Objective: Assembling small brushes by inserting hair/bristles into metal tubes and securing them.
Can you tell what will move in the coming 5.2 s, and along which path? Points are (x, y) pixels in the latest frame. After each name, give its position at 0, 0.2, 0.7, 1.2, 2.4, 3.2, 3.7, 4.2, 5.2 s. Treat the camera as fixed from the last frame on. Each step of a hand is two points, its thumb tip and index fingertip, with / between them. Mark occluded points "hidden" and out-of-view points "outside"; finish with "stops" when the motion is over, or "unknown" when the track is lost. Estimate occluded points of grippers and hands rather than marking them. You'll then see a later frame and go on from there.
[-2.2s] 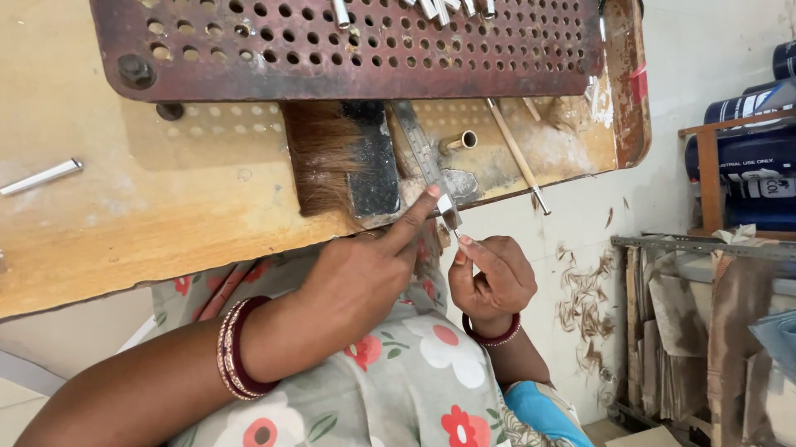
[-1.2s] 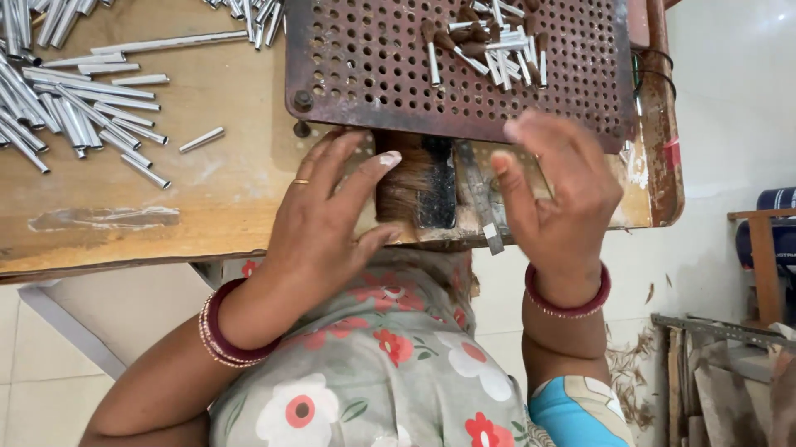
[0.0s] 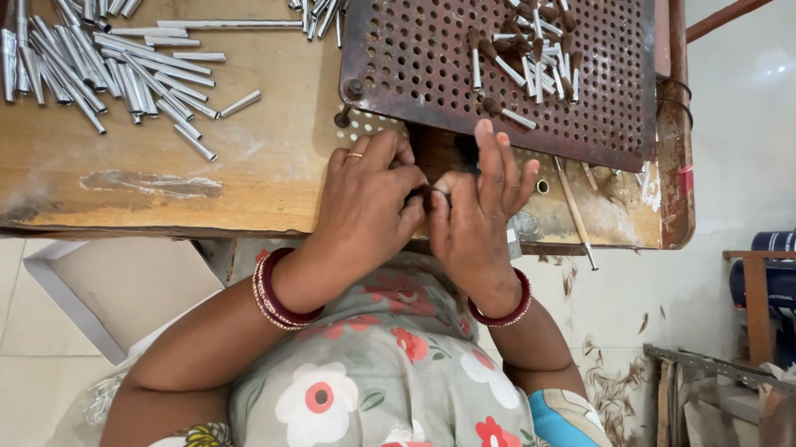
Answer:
tuft of brown bristles: (429, 191) (484, 204) (489, 231) (551, 204) hidden hidden (549, 183) (545, 233) (546, 240)
small brass cylinder mould: (539, 187) (539, 187) (539, 187) (556, 201) (549, 190) (543, 186) (547, 184) (539, 179) (539, 179)
left hand: (414, 206)/(417, 189) (416, 212)/(418, 184) (494, 245)/(479, 246) (537, 213)/(562, 165) (438, 184)/(416, 199) (425, 174)/(410, 166) (432, 171)/(411, 164) (534, 234)/(524, 225) (264, 88)/(239, 84)
right hand: (439, 190)/(445, 186) (497, 212)/(507, 197) (489, 261)/(496, 234) (563, 195)/(557, 192) (523, 189)/(544, 186) (516, 188)/(537, 198) (551, 172)/(556, 177) (572, 242)/(561, 231) (567, 252)/(565, 238)

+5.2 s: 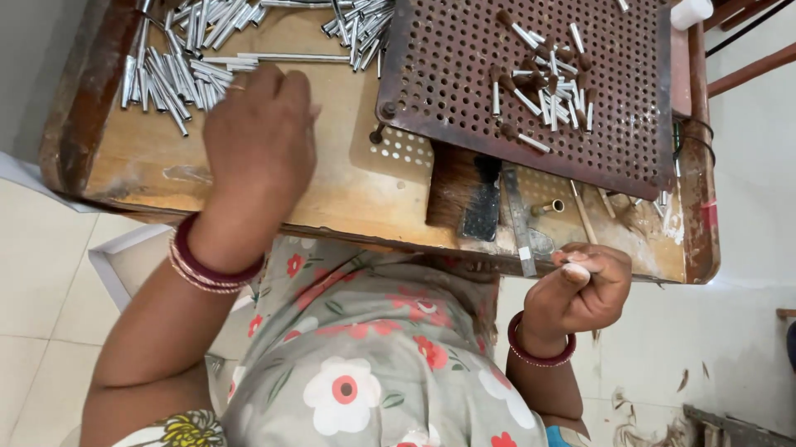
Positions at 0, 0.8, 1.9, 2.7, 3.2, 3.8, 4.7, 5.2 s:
short silver metal tube: hidden (528, 250) (514, 256) (504, 231) (466, 194) (472, 208) (512, 260) (504, 276)
tuft of brown bristles: (558, 260) (532, 263) (525, 265) hidden hidden (454, 193) hidden hidden
wooden stick with metal tip: (587, 227) (587, 227) (587, 227) (587, 227) (541, 283) (517, 260) (587, 238) (587, 238)
left hand: (316, 109)/(297, 105) (493, 259)/(507, 237) (496, 264)/(504, 245) (497, 250)/(494, 241) (460, 204)/(464, 200) (471, 221)/(465, 219) (497, 255)/(496, 247) (490, 244)/(491, 258)
right hand: (577, 270)/(578, 259) (559, 268)/(545, 258) (513, 283)/(533, 262) (534, 250)/(549, 239) (548, 284)/(562, 282) (522, 269)/(536, 265) (506, 281)/(515, 268) (497, 296)/(511, 284)

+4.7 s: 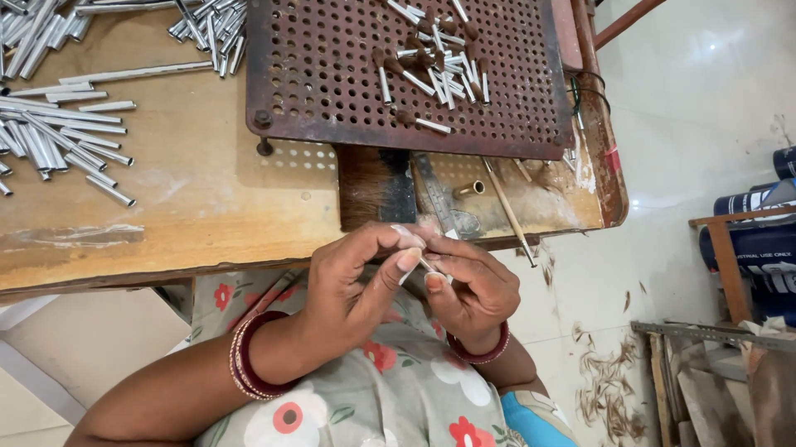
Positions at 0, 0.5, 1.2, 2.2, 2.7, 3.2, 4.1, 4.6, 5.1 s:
short silver metal tube: (420, 258) (419, 275) (434, 280) (476, 267) hidden hidden (335, 13) stops
tuft of brown bristles: hidden hidden (433, 256) (466, 252) hidden hidden hidden hidden hidden
tuft of brown bristles: hidden hidden hidden hidden hidden hidden (354, 197) (361, 197) (402, 206)
left hand: (409, 254)/(409, 245) (399, 245)/(409, 256) (429, 283)/(429, 276) (420, 296)/(445, 276) (349, 193)/(341, 165) (386, 219)/(359, 151) (322, 195)/(317, 166) (349, 216)/(346, 194) (352, 208)/(337, 186)
right hand: (430, 275)/(438, 258) (423, 292)/(438, 275) (432, 301)/(448, 285) (483, 275)/(481, 265) (493, 144)/(500, 115) (418, 213)/(419, 186) (365, 204)/(367, 193) (364, 197)/(370, 198) (407, 209)/(417, 199)

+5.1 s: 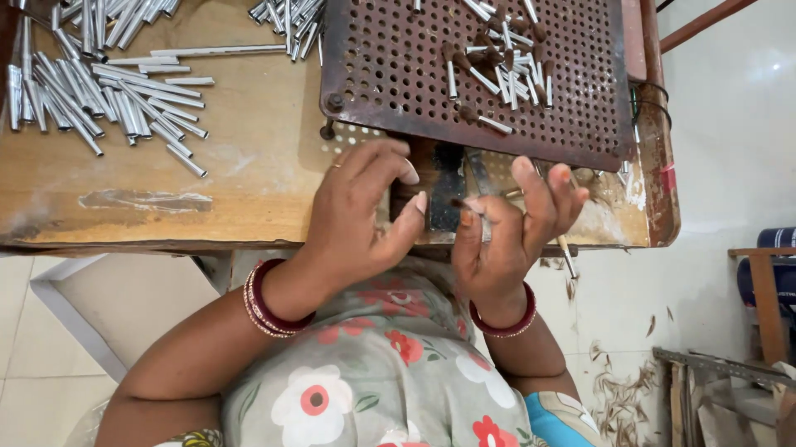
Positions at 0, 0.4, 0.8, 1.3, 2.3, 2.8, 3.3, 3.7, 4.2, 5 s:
tuft of brown bristles: (460, 204) (464, 218) (461, 207) (504, 234) (506, 207) (506, 196) hidden hidden hidden (516, 233)
small brass cylinder mould: (511, 195) (511, 195) (511, 195) (511, 195) (511, 195) (511, 195) (551, 198) (538, 200) (536, 187) (528, 186)
left hand: (418, 201)/(406, 178) (465, 225)/(452, 225) (447, 198)/(437, 212) (504, 228)/(490, 232) (513, 208)/(557, 145) (417, 218)/(408, 140) (394, 160)/(375, 174) (401, 176)/(387, 186) (402, 170)/(386, 164) (512, 231)/(500, 228)
right hand: (470, 209)/(479, 199) (464, 239)/(476, 215) (585, 198)/(605, 186) (530, 238)/(530, 232) (506, 248)/(554, 180) (568, 196)/(586, 182) (514, 195)/(535, 191) (505, 199)/(528, 198) (522, 187)/(541, 182) (546, 240)/(536, 232)

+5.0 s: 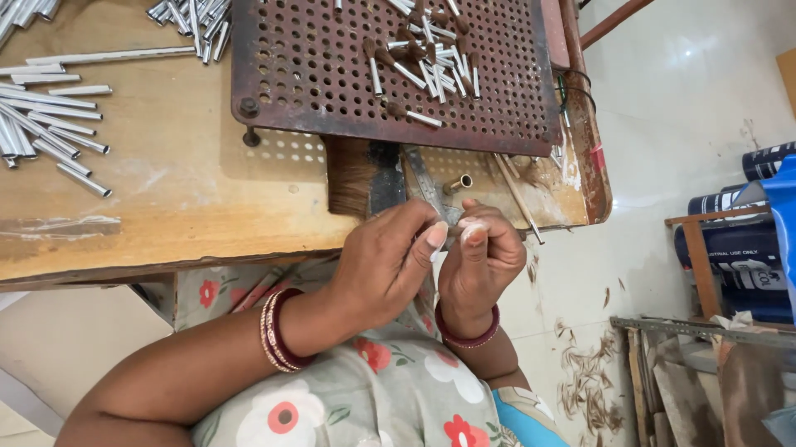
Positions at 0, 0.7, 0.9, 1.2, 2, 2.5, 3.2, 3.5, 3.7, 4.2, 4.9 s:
short silver metal tube: hidden hidden hidden hidden (419, 242) (427, 247) (413, 248) (423, 256) (412, 244) (361, 201) (368, 213)
tuft of brown bristles: (454, 231) (462, 228) (464, 228) (467, 229) (441, 244) (441, 250) (439, 249) (440, 257) (427, 248) (396, 226) (354, 197)
wooden stick with metal tip: (517, 197) (517, 197) (517, 197) (517, 197) (517, 197) (517, 197) (517, 197) (517, 197) (517, 197) (499, 199) (430, 251)
left hand: (440, 231)/(430, 229) (421, 258)/(408, 258) (195, 128)/(205, 98) (78, 81)/(87, 84) (402, 250)/(405, 231) (406, 256)/(411, 235) (406, 257)/(405, 237) (413, 262)/(422, 245) (411, 255)/(406, 235) (361, 209)/(363, 199) (373, 220)/(373, 219)
right hand: (476, 234)/(468, 228) (433, 247)/(440, 242) (480, 239)/(481, 230) (481, 240)/(483, 227) (461, 251)/(450, 238) (445, 248)/(453, 241) (436, 277)/(453, 228) (441, 312)/(461, 234) (430, 264)/(433, 246) (509, 210)/(520, 207) (441, 252)/(453, 246)

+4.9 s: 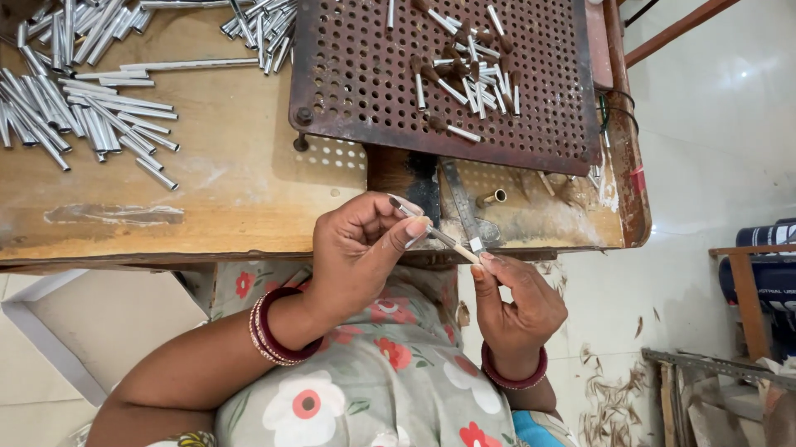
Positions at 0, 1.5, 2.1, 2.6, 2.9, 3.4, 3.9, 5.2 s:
short silver metal tube: (412, 217) (455, 277) (502, 277) (490, 282) (494, 243) hidden hidden hidden
tuft of brown bristles: (396, 202) hidden (501, 260) (485, 267) (483, 228) hidden hidden hidden
wooden stick with metal tip: (470, 257) (551, 206) stops
left hand: (416, 224)/(416, 223) (436, 257)/(446, 259) (457, 309)/(453, 272) (435, 302)/(447, 276) (445, 281)/(438, 266) (387, 220)/(392, 186) (375, 194)/(371, 151) (369, 172)/(377, 145)
right hand: (477, 261)/(490, 256) (459, 292)/(465, 274) (502, 287)/(515, 279) (501, 294)/(499, 283) (505, 250)/(509, 242) (480, 198)/(497, 178) (499, 226)/(475, 151) (426, 174)/(428, 160)

